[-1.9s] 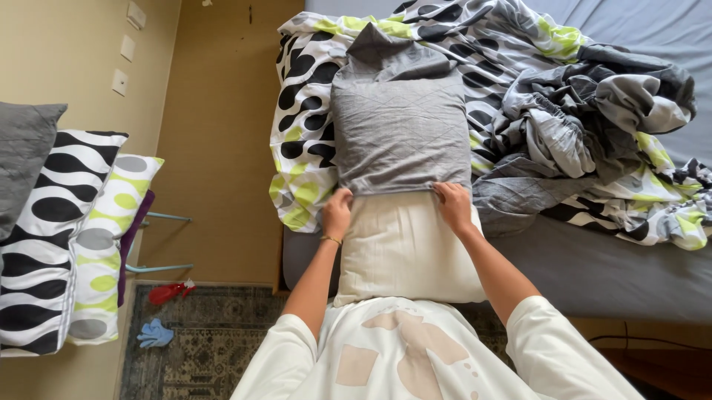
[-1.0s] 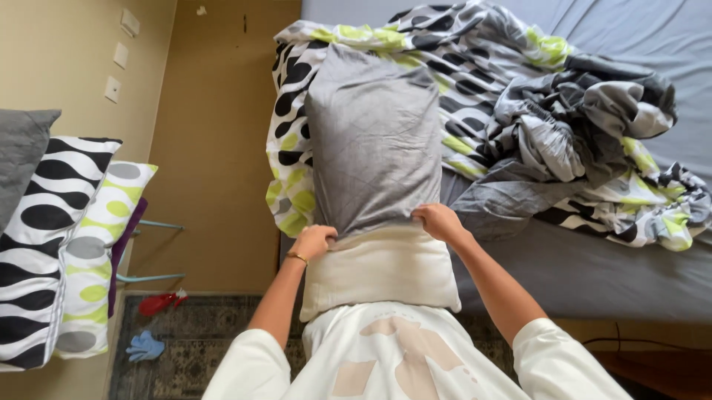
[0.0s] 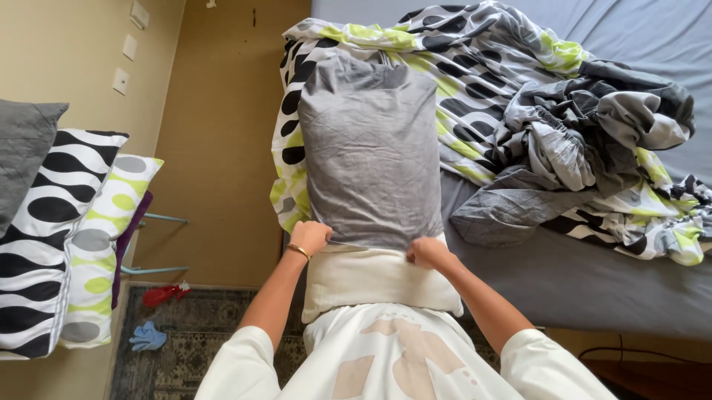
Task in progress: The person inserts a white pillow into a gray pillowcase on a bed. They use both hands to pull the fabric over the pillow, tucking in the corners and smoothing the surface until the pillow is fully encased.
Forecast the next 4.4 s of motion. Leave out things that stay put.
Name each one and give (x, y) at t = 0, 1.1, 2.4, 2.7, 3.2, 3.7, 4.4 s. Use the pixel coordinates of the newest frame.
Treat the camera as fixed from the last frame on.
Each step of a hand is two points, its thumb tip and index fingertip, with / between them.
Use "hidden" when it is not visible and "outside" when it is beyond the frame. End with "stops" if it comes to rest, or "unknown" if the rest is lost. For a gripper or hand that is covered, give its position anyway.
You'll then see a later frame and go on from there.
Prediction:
white pillow: (378, 278) (400, 261) (402, 249) (400, 250) (396, 265) (390, 272) (396, 266)
gray pillowcase: (372, 156) (384, 123) (397, 98) (392, 98) (388, 117) (382, 125) (389, 122)
left hand: (323, 240)/(326, 241) (384, 176)/(373, 159) (390, 181)/(398, 181) (391, 188)/(399, 186) (379, 210)/(385, 213) (371, 222)/(371, 229) (354, 208)/(360, 209)
right hand: (412, 258)/(412, 262) (412, 179)/(414, 178) (425, 183)/(418, 179) (433, 183)/(426, 179) (428, 213)/(420, 213) (425, 226)/(418, 228) (395, 196)/(384, 196)

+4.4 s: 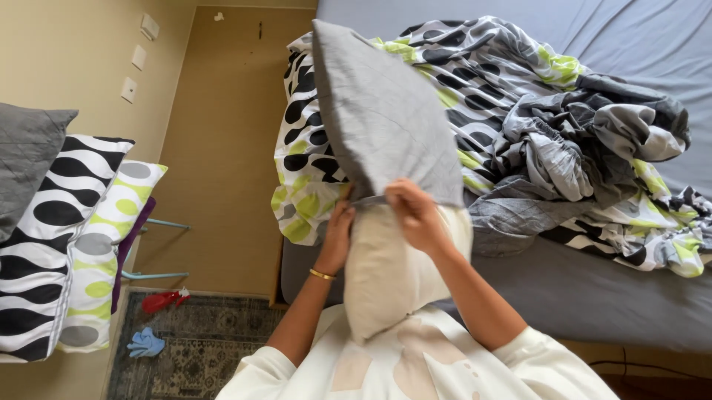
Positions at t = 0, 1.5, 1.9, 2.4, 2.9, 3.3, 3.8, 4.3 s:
white pillow: (392, 267) (386, 262) (382, 273) (383, 269) (388, 271) (390, 270) (403, 258) (385, 248)
gray pillowcase: (387, 124) (388, 140) (389, 154) (395, 153) (391, 157) (394, 155) (407, 107) (386, 103)
left hand: (351, 209)/(357, 210) (338, 222)/(346, 221) (336, 224)/(346, 224) (325, 237)/(336, 236) (333, 249)/(336, 249) (356, 207)/(342, 194) (356, 209)/(357, 188) (367, 204)/(361, 183)
right hand: (392, 198)/(381, 197) (419, 221)/(414, 225) (413, 245)/(416, 245) (415, 234)/(414, 237) (421, 239)/(419, 235) (436, 206)/(449, 212) (390, 184)/(404, 168) (404, 212)/(405, 178)

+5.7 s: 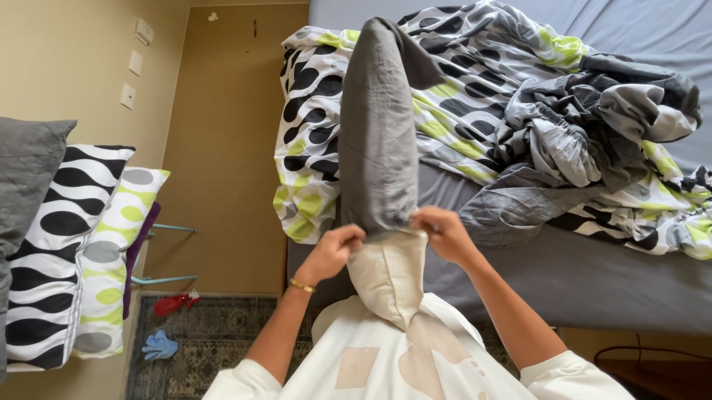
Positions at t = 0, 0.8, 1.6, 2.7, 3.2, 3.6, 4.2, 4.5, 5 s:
white pillow: (389, 276) (392, 274) (398, 253) (392, 269) (385, 277) (392, 268) (413, 265) (403, 275) (394, 266)
gray pillowcase: (379, 131) (381, 129) (378, 135) (372, 155) (370, 160) (371, 153) (378, 141) (378, 117) (371, 125)
left hand: (354, 244)/(366, 242) (356, 231)/(365, 228) (373, 226)/(375, 212) (341, 260)/(351, 260) (336, 256)/(339, 259) (340, 251)/(339, 253) (349, 248)/(352, 226) (371, 245)/(370, 213) (355, 217)/(364, 211)
right hand: (418, 225)/(411, 226) (408, 213)/(409, 212) (416, 235)/(417, 214) (408, 225)/(401, 225) (396, 255)/(386, 255) (434, 215)/(436, 212) (411, 205)/(416, 193) (371, 212)/(384, 209) (406, 214)/(399, 204)

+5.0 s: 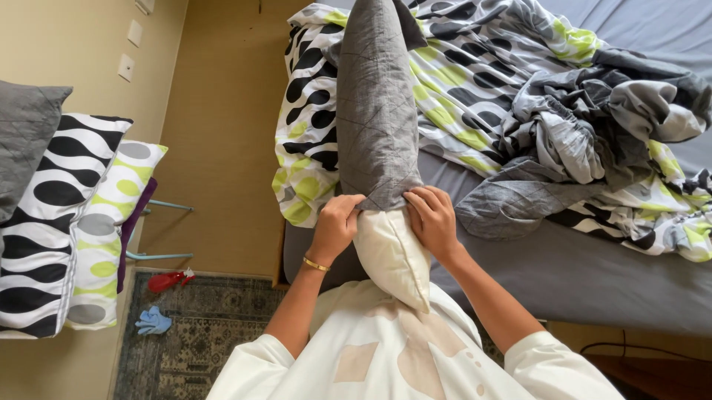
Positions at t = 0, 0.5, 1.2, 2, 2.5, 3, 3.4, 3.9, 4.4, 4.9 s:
white pillow: (394, 256) (402, 265) (399, 263) (386, 247) (395, 245) (392, 260) (390, 265) (402, 266) (387, 268) (375, 272)
gray pillowcase: (378, 109) (380, 117) (372, 107) (408, 133) (411, 131) (404, 143) (398, 149) (398, 150) (394, 151) (399, 158)
left hand: (357, 204)/(366, 198) (359, 238)/(384, 235) (371, 221)/(381, 219) (350, 225)/(348, 210) (357, 205)/(363, 207) (346, 227)/(349, 229) (348, 243)/(350, 244) (356, 261)/(359, 262) (350, 247)/(355, 250) (345, 241)/(347, 245)
right hand: (408, 203)/(403, 193) (411, 204)/(407, 203) (423, 209)/(418, 209) (410, 224)/(409, 212) (431, 207)/(424, 204) (419, 236)/(413, 236) (415, 240)/(413, 240) (417, 223)/(416, 226) (411, 248)/(411, 252) (406, 267)/(405, 267)

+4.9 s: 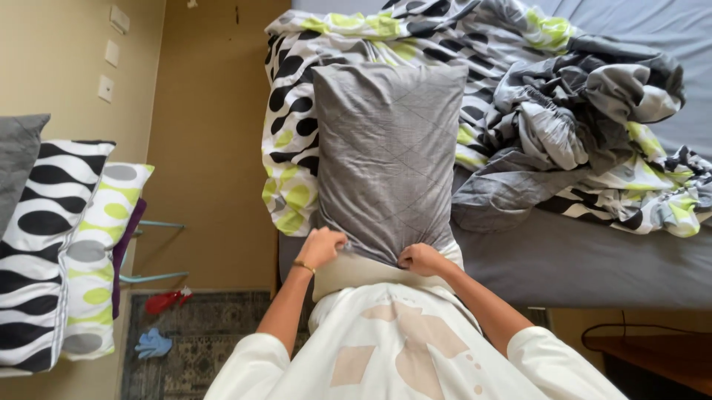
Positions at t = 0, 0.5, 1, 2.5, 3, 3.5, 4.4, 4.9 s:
white pillow: (373, 273) (395, 268) (401, 265) (393, 252) (402, 251) (405, 247) (393, 276) (404, 279)
gray pillowcase: (387, 158) (377, 153) (376, 145) (380, 105) (404, 111) (402, 107) (383, 125) (387, 128)
left hand: (340, 245)/(342, 249) (348, 260)/(341, 260) (380, 194)/(364, 175) (387, 199)/(395, 192) (394, 202)/(398, 196) (384, 193)/(390, 188) (370, 231)/(378, 230) (381, 256)/(384, 261)
right hand: (403, 265)/(402, 266) (437, 204)/(453, 201) (414, 204)/(416, 201) (414, 207)/(405, 195) (432, 180)/(427, 175) (421, 170)/(417, 165) (415, 241)/(408, 244) (420, 220)/(412, 217)

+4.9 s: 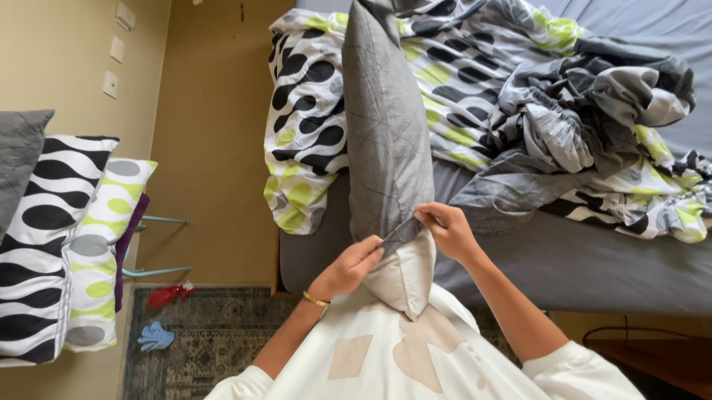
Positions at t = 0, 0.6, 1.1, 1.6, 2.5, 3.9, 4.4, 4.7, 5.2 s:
white pillow: (404, 274) (396, 261) (371, 243) (386, 245) (388, 244) (380, 261) (387, 246) (392, 249) (398, 247)
gray pillowcase: (387, 124) (368, 113) (388, 130) (387, 132) (390, 132) (391, 142) (377, 129) (390, 126) (395, 128)
left hand: (381, 252)/(383, 257) (374, 213)/(383, 214) (316, 236)/(320, 236) (350, 220)/(354, 202) (363, 214)/(374, 209) (355, 233)/(352, 237) (342, 229)/(346, 229) (366, 227)/(363, 227) (396, 219)/(395, 216)
right hand: (420, 217)/(412, 214) (417, 206)/(414, 210) (370, 227)/(365, 223) (417, 213)/(413, 206) (424, 214)/(415, 206) (429, 210)/(429, 210) (386, 167)/(401, 153) (413, 199)/(428, 179) (445, 225)/(435, 213)

